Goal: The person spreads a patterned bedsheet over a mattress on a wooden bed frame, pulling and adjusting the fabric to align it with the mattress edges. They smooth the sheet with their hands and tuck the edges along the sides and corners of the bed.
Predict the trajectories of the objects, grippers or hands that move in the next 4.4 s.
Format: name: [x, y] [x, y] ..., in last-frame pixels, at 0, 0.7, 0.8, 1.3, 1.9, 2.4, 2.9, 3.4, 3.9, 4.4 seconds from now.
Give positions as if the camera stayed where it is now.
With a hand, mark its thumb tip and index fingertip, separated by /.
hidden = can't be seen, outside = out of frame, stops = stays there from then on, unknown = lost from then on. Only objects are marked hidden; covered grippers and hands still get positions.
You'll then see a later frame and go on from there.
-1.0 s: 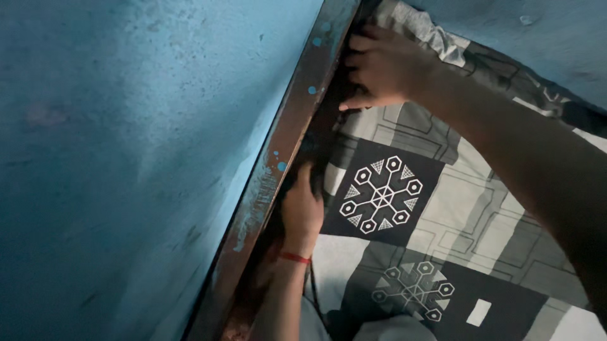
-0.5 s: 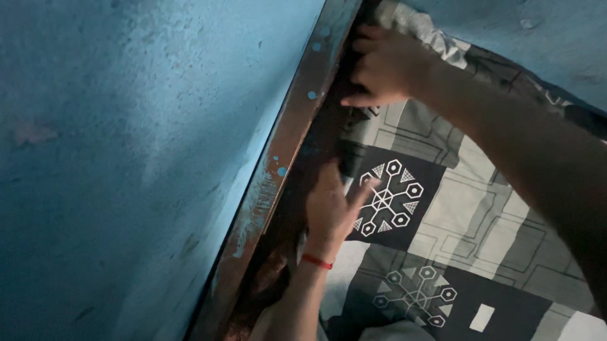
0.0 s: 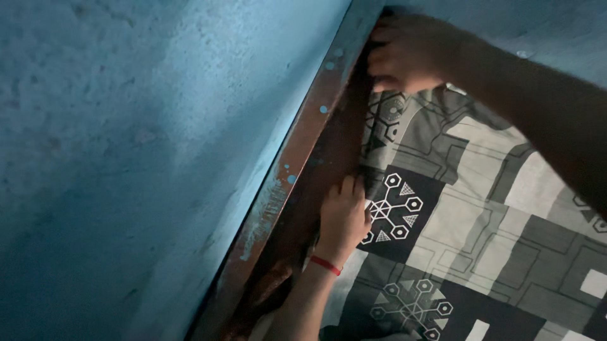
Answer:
grey, black and white patterned bedsheet: [465, 223] [467, 222] [466, 221] [462, 221] [465, 223] [454, 225] [446, 219] [438, 228] [449, 225] [466, 213]
reddish-brown star-patterned mattress: [237, 332] [237, 336] [237, 335] [234, 339] [235, 338] [238, 333] [245, 330] outside stops
left hand: [365, 210]/[360, 177] [366, 215]/[362, 181] [365, 215]/[362, 182] [366, 214]/[362, 180] [366, 213]/[363, 180] [361, 201]/[347, 180] [334, 177]/[340, 155] [349, 171]/[332, 144] [362, 184]/[347, 157] [367, 193]/[354, 162]
right hand: [373, 91]/[370, 72] [376, 54]/[375, 48] [379, 54]/[382, 46] [390, 68]/[394, 43] [386, 55]/[390, 46] [379, 48]/[383, 49] [401, 83]/[380, 67] [345, 123]/[358, 82] [351, 124]/[362, 77] [451, 118]/[476, 110]

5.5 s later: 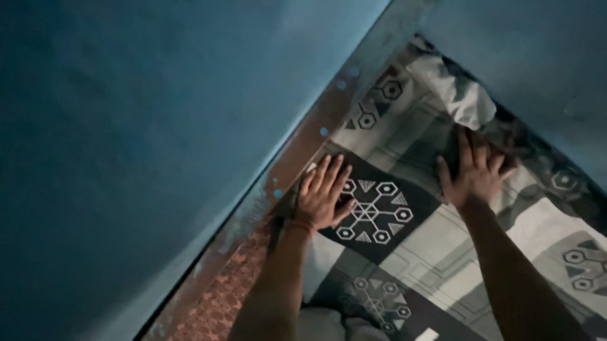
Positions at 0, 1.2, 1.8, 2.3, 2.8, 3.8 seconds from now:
grey, black and white patterned bedsheet: [441, 232] [377, 276] outside outside outside outside
left hand: [355, 198]/[348, 165] [346, 203]/[332, 176] [284, 323]/[259, 315] [259, 331]/[235, 306] [206, 327]/[204, 325] [235, 322]/[218, 328]
right hand: [440, 160]/[464, 129] [435, 159]/[454, 126] [399, 209]/[397, 188] [302, 260]/[296, 249] [301, 256]/[294, 247] [314, 241]/[310, 229]

